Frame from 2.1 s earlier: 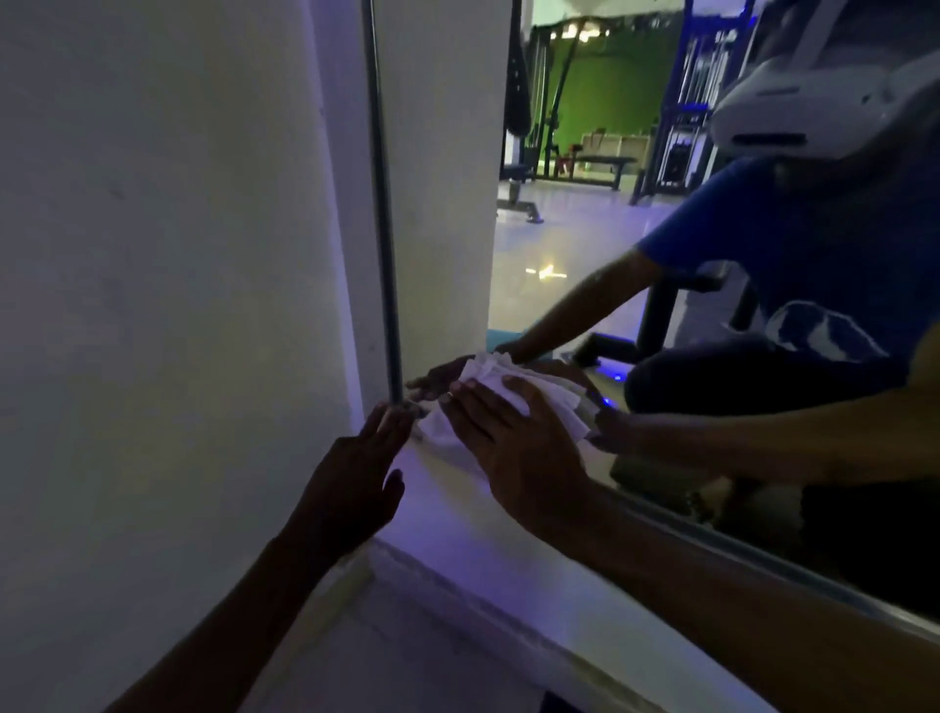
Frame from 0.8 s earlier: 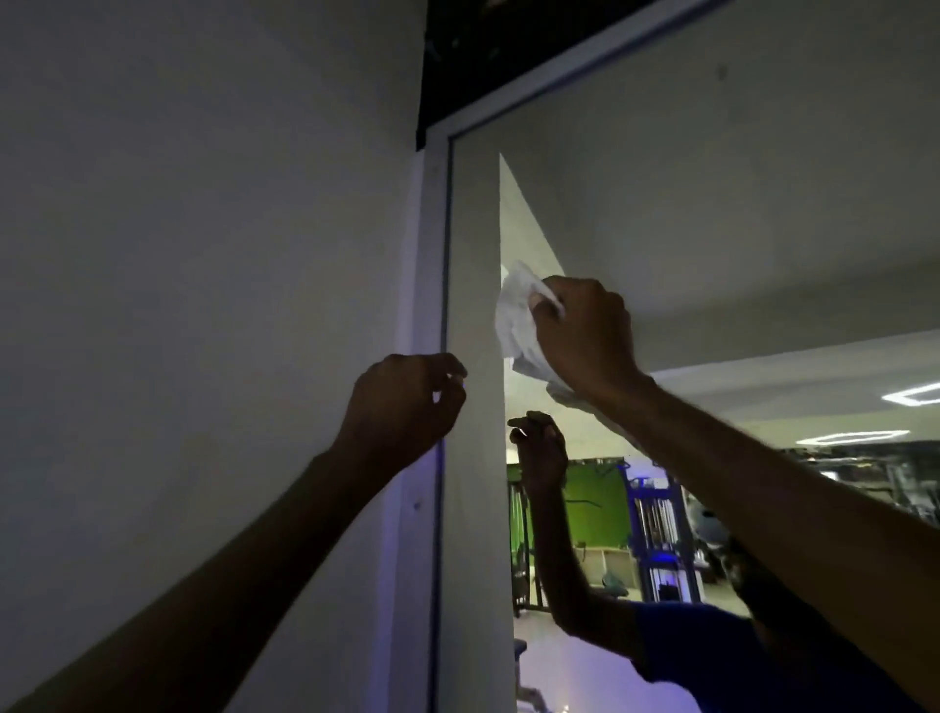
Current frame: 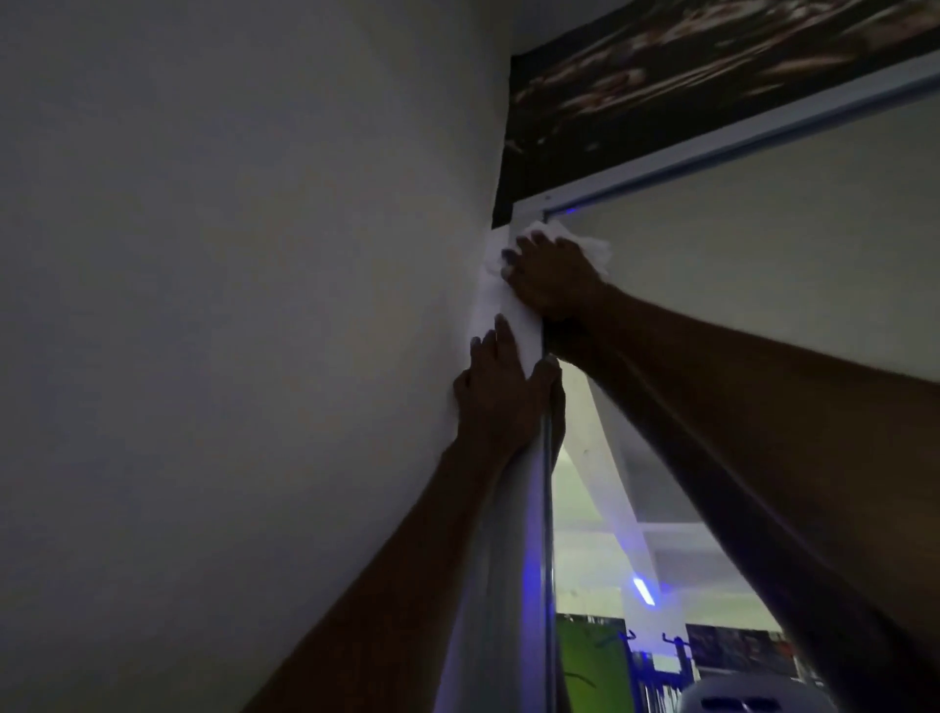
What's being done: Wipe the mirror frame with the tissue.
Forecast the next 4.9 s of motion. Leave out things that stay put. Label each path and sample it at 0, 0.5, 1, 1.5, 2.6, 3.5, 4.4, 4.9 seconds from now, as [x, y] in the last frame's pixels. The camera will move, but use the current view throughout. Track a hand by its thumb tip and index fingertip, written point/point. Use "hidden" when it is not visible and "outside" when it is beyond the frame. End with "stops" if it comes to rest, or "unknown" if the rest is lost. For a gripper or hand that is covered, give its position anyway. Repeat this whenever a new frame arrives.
white folded tissue: [540, 257] [527, 273] [526, 398] [480, 680] hidden hidden hidden hidden
left hand: [547, 356]/[496, 316] [540, 360]/[483, 332] [552, 589]/[472, 492] outside unknown
right hand: [505, 265]/[512, 260] [496, 291]/[490, 265] [497, 449]/[495, 387] outside/[429, 644] unknown

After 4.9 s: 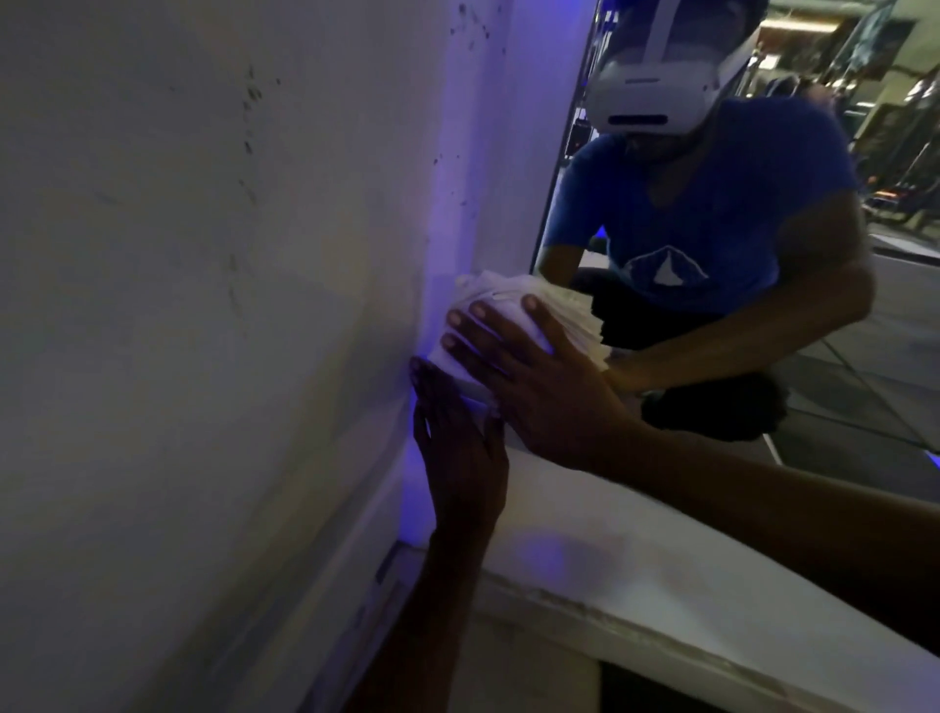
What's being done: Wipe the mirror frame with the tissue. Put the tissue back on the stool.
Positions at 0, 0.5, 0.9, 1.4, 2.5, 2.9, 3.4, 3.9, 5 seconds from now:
white folded tissue: [511, 332] [539, 242] outside hidden hidden hidden hidden hidden hidden
left hand: [485, 397]/[428, 374] [493, 385]/[438, 340] outside unknown
right hand: [498, 378]/[461, 320] [526, 305]/[485, 243] outside unknown

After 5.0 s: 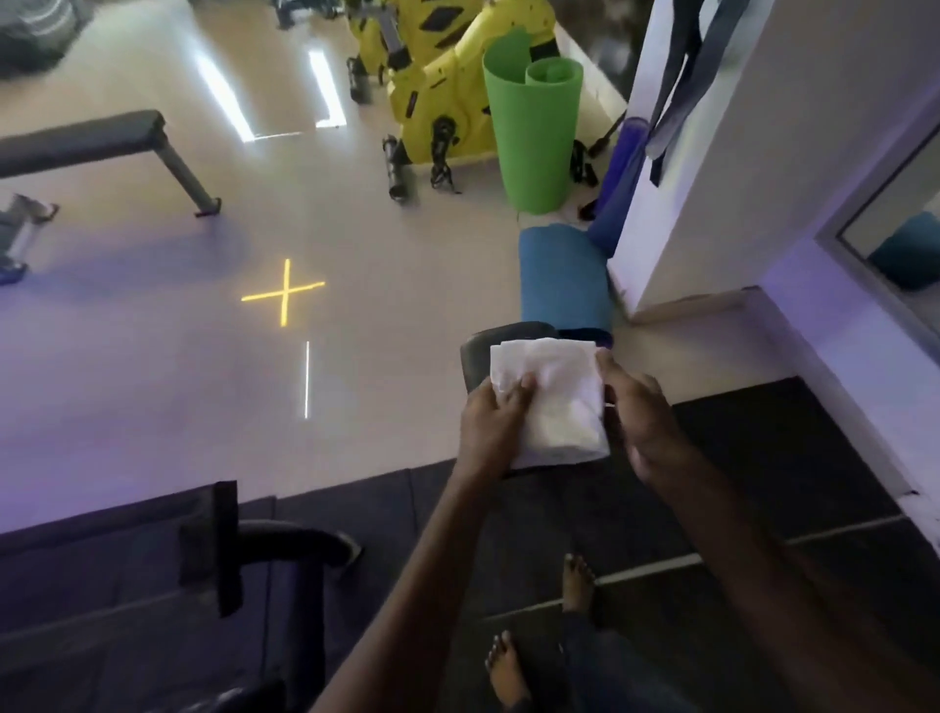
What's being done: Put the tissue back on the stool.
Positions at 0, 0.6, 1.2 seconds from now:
white folded tissue: [551, 400] [537, 342] [516, 374]
left hand: [539, 372]/[536, 393] [499, 339]/[491, 348] [470, 379]/[476, 382]
right hand: [592, 344]/[575, 376] [548, 345]/[548, 338] [528, 371]/[534, 376]

